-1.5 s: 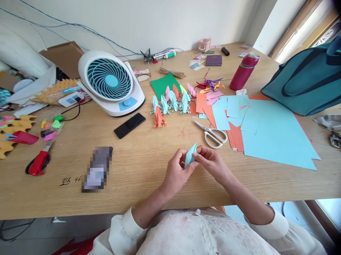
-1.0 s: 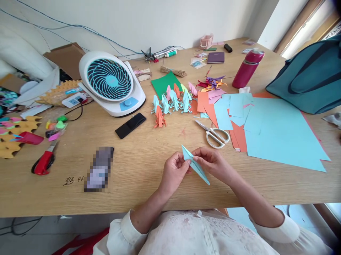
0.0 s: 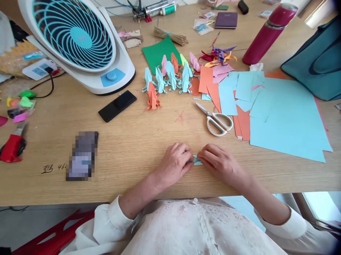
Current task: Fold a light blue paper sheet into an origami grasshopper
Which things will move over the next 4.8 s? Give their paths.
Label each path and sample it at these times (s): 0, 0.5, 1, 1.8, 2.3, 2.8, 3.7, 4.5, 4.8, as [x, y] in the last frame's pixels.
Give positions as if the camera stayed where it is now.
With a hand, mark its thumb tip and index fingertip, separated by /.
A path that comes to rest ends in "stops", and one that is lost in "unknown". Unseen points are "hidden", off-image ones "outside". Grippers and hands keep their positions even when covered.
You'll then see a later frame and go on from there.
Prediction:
light blue folded origami paper: [197, 161] [198, 158] [197, 157] [198, 157] [194, 158] [193, 158] stops
left hand: [191, 162]/[191, 162] [192, 163]/[195, 165] [191, 164]/[192, 167] [192, 164]/[193, 165] [186, 160]/[189, 162] [184, 159]/[184, 162] [180, 156]/[180, 159] stops
right hand: [202, 158]/[200, 161] [208, 167]/[199, 165] [205, 164]/[199, 163] [203, 165]/[200, 165] [199, 164]/[199, 165] [197, 163]/[199, 166] [194, 161]/[201, 166] stops

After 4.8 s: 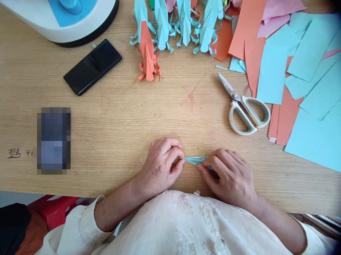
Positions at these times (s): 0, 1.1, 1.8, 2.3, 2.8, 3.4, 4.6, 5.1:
left hand: [182, 157]/[183, 161] [186, 178]/[197, 167] [189, 185]/[196, 166] [190, 183]/[198, 166] [189, 179]/[197, 167] [189, 184]/[195, 166] [182, 164]/[182, 150] [188, 160]/[201, 131]
right hand: [201, 164]/[208, 170] [201, 163]/[201, 163] [216, 169]/[209, 169] [220, 174]/[210, 174] [222, 178]/[207, 176] [221, 176]/[202, 171] [219, 175]/[202, 169] [219, 176]/[202, 168]

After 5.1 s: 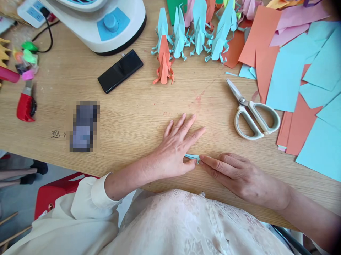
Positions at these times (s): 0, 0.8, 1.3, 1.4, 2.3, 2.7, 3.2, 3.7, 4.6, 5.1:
light blue folded origami paper: [196, 157] [196, 159] [196, 158] [196, 159] [195, 159] [195, 159] [195, 158] [213, 165] [207, 122] [203, 121]
left hand: [191, 158]/[205, 131] [184, 154]/[204, 132] stops
right hand: [219, 176]/[203, 166] [220, 175]/[204, 165] [220, 176]/[203, 165] [219, 176]/[201, 166] [215, 176]/[202, 170] [215, 177]/[201, 169] [215, 176]/[199, 168] [223, 172]/[216, 163] [216, 126]/[213, 125] [203, 123]/[209, 129]

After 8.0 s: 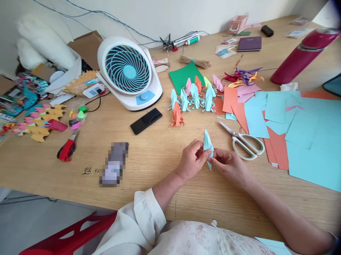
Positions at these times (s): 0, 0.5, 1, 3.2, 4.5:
light blue folded origami paper: [208, 148] [211, 147] [206, 146] [203, 178] [206, 176]
left hand: [211, 150]/[205, 154] [213, 152]/[208, 156] [211, 148]/[203, 154] [204, 183]/[194, 182] [198, 191]/[205, 183]
right hand: [206, 159]/[215, 166] [206, 159]/[211, 165] [205, 159]/[211, 167] [213, 179]/[218, 175] [218, 175]/[220, 179]

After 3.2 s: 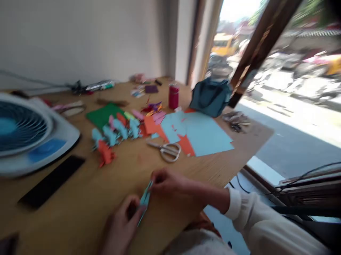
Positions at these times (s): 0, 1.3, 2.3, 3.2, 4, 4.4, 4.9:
light blue folded origami paper: [145, 200] [152, 196] [152, 194] [152, 195] stops
left hand: [150, 204]/[142, 212] [148, 217]/[153, 204] [148, 220]/[154, 203] [147, 222]/[154, 204] [146, 212]/[152, 206] [144, 221]/[153, 204] [150, 225]/[153, 203]
right hand: [147, 194]/[156, 187] [161, 187]/[164, 190] [159, 187]/[162, 188] [156, 190]/[160, 190] [157, 191]/[160, 190] [157, 190]/[160, 190] [156, 191]/[159, 194]

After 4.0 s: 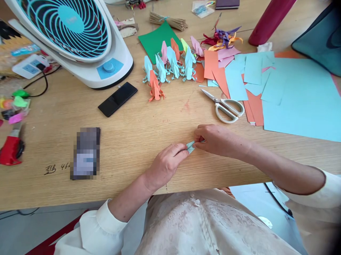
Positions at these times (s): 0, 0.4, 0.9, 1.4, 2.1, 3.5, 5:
left hand: [184, 156]/[190, 154] [181, 162]/[192, 153] [184, 166]/[190, 152] [184, 167]/[190, 152] [184, 165]/[189, 152] [183, 166]/[191, 152] [190, 167]/[192, 151]
right hand: [196, 143]/[199, 144] [197, 143]/[200, 144] [197, 144]/[198, 147] [196, 144]/[197, 148] [197, 147]/[198, 152] [201, 149]/[197, 154] [208, 153]/[204, 157]

